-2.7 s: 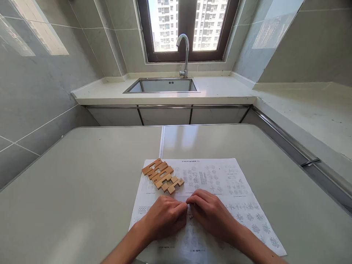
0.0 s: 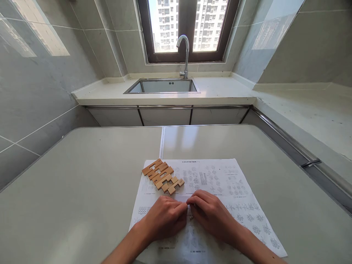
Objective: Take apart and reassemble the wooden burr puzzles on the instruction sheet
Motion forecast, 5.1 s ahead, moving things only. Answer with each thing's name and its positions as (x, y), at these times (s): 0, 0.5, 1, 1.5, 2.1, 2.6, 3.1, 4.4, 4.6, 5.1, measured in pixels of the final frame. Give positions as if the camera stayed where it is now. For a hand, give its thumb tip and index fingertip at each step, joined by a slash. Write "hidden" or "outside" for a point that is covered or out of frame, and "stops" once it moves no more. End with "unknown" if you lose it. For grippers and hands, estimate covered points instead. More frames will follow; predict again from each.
dark wooden notched slat: (152, 166) (152, 166) (152, 166) (152, 166) (157, 163) (160, 161) (167, 155) (216, 169) (214, 169) (206, 179)
dark wooden notched slat: (158, 171) (158, 171) (158, 171) (158, 171) (163, 167) (164, 165) (171, 159) (216, 177) (214, 178) (212, 185)
dark wooden slotted slat: (163, 175) (163, 175) (163, 175) (163, 175) (167, 171) (167, 170) (173, 166) (222, 184) (221, 184) (217, 195)
left hand: (180, 211)/(179, 221) (180, 210)/(179, 222) (179, 211)/(178, 221) (159, 172)/(152, 173) (163, 173)/(154, 175) (163, 172)/(155, 170) (172, 167)/(162, 163) (213, 199)/(208, 179) (202, 189)/(198, 176) (210, 188)/(210, 183)
right hand: (194, 204)/(187, 207) (194, 204)/(187, 207) (194, 204)/(187, 207) (194, 205)/(188, 208) (195, 204)/(189, 209) (195, 203)/(189, 208) (194, 198)/(190, 194) (224, 164)/(221, 163) (221, 165)/(218, 164) (215, 171)/(206, 174)

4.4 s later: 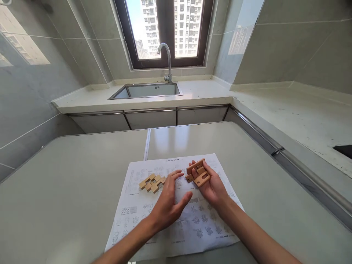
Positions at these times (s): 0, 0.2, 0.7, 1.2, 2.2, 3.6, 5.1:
dark wooden notched slat: (196, 166) (194, 166) (185, 175) (183, 172) (172, 174) (167, 183) (172, 192)
dark wooden notched slat: (195, 174) (194, 174) (190, 180) (187, 179) (192, 173) (186, 185) (186, 191)
dark wooden slotted slat: (202, 179) (201, 180) (195, 189) (195, 191) (202, 184) (198, 190) (194, 195)
left hand: (190, 193)/(186, 176) (181, 186)/(178, 173) (185, 183)/(188, 179) (178, 177)/(186, 190) (167, 175)/(173, 180) (177, 182)/(170, 193) (178, 190)/(172, 200)
right hand: (202, 160)/(200, 160) (200, 162)/(197, 161) (192, 167)/(184, 171) (189, 170)/(181, 168) (197, 161)/(194, 162) (192, 165)/(186, 167) (189, 169)/(182, 177)

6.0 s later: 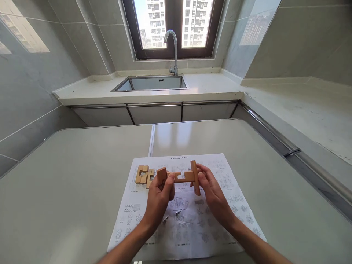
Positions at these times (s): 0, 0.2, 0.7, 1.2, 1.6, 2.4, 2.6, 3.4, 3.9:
dark wooden slotted slat: (195, 177) (194, 176) (193, 178) (192, 178) (191, 177) (190, 176) stops
left hand: (174, 172)/(170, 184) (174, 171)/(165, 185) (177, 173)/(169, 189) (179, 174)/(173, 193) (179, 175)/(172, 190) (180, 177)/(174, 190) (180, 177)/(175, 190) (179, 176)/(175, 191) (178, 177)/(178, 190)
right hand: (201, 171)/(192, 165) (199, 176)/(192, 161) (198, 178)/(192, 160) (196, 177)/(191, 161) (195, 177)/(186, 165) (194, 178)/(182, 172) (194, 178)/(191, 187) (194, 182)/(196, 189) (192, 184)/(191, 189)

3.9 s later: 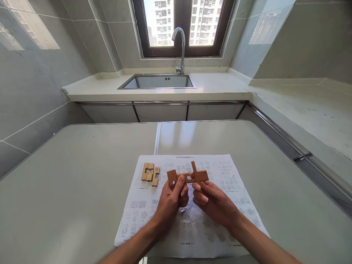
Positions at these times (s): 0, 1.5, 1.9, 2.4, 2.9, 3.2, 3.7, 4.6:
dark wooden notched slat: (172, 178) (168, 174) (168, 168) (178, 169) (179, 187) (176, 205) (178, 210) (187, 192)
dark wooden notched slat: (193, 177) (193, 176) (193, 180) (196, 177) (193, 193) (185, 203) (187, 205) (188, 190)
dark wooden slotted slat: (195, 173) (195, 177) (191, 179) (194, 179) (196, 192) (194, 201) (195, 204) (197, 188)
left hand: (185, 175)/(184, 188) (167, 161)/(178, 165) (172, 163)/(177, 170) (175, 166)/(175, 174) (174, 166)/(175, 180) (180, 175)/(176, 185) (182, 178)/(179, 192) (184, 174)/(193, 175)
right hand: (199, 183)/(198, 188) (199, 181)/(189, 176) (195, 182)/(185, 178) (197, 181)/(189, 179) (195, 196)/(185, 199) (195, 207)/(186, 213) (195, 214)/(186, 212) (199, 193)/(188, 194)

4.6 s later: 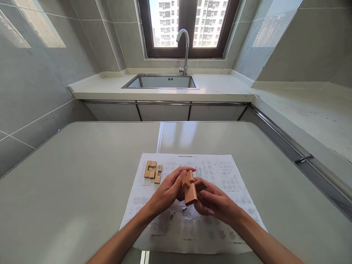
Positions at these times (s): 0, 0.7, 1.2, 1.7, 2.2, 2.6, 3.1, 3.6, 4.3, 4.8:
dark wooden notched slat: (189, 188) (198, 174) (196, 174) (196, 174) (195, 174) (194, 176) (205, 163) (230, 158) stops
dark wooden notched slat: (190, 186) (199, 175) (201, 171) (201, 176) (198, 178) (199, 179) (201, 165) (229, 160) stops
dark wooden slotted slat: (200, 185) (199, 168) (197, 167) (197, 168) (194, 169) (197, 176) (204, 164) (229, 157) stops
left hand: (187, 171)/(195, 172) (193, 182)/(195, 166) (192, 181)/(193, 167) (193, 180)/(192, 169) (191, 178)/(190, 169) (191, 179)/(190, 170) (182, 168)/(181, 162) (177, 167)/(179, 163) (160, 180)/(157, 160) (159, 186)/(158, 163)
right hand: (201, 190)/(190, 190) (206, 176)/(202, 178) (204, 176)/(196, 170) (203, 177)/(205, 184) (206, 178)/(193, 166) (207, 171)/(200, 175) (209, 167)/(210, 177) (226, 159)/(226, 161) (219, 162)/(215, 167) (210, 169)/(210, 173)

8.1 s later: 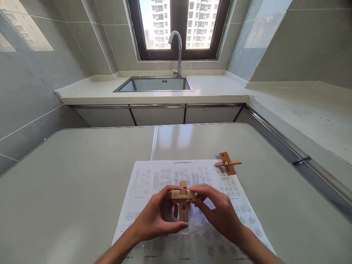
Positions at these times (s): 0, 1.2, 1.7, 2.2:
light wooden notched block: (183, 202) (175, 192) (176, 195) (182, 210)
light wooden notched block: (183, 195) (175, 186) (175, 189) (183, 202)
light wooden notched block: hidden (186, 196) (188, 200) (191, 212)
left hand: (188, 228)/(184, 196) (181, 204)/(174, 182) (182, 210)/(176, 185) (183, 232)/(184, 197)
right hand: (194, 199)/(190, 193) (189, 203)/(186, 193) (190, 206)/(191, 198) (192, 216)/(193, 199)

